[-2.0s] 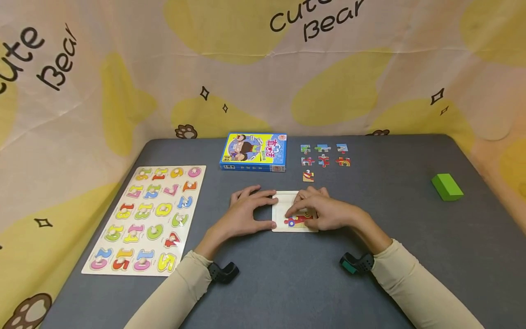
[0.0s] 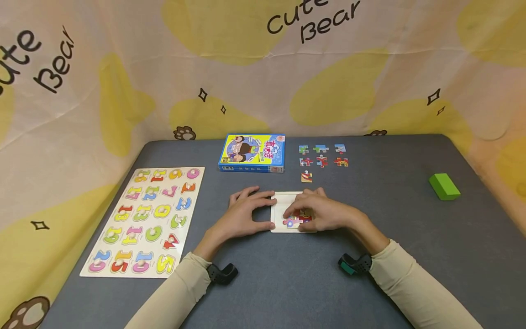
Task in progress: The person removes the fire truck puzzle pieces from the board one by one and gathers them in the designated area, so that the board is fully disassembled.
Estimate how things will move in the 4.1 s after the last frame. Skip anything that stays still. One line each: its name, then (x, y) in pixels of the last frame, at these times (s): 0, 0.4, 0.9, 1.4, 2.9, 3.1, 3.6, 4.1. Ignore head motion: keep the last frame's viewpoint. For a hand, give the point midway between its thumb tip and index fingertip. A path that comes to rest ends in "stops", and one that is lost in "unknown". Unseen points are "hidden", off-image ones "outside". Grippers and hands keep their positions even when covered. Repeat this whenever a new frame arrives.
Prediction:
red jigsaw piece with a wheel: (291, 222) (291, 220) (298, 207) (312, 190) (323, 179) stops
right hand: (289, 224) (289, 220) (295, 208) (310, 192) (326, 180) (325, 178) (324, 176) (312, 192)

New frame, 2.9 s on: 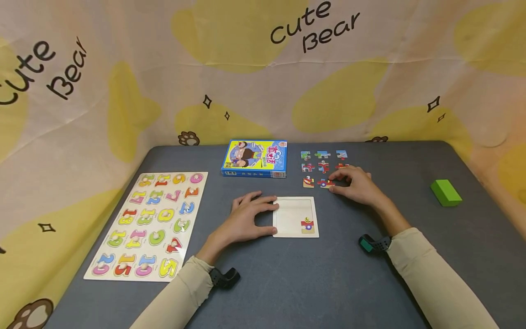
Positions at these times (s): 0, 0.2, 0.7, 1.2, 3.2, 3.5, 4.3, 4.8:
right hand: (327, 185) (326, 183) (326, 181) (313, 196) (302, 228) (302, 229) (303, 229) (307, 220)

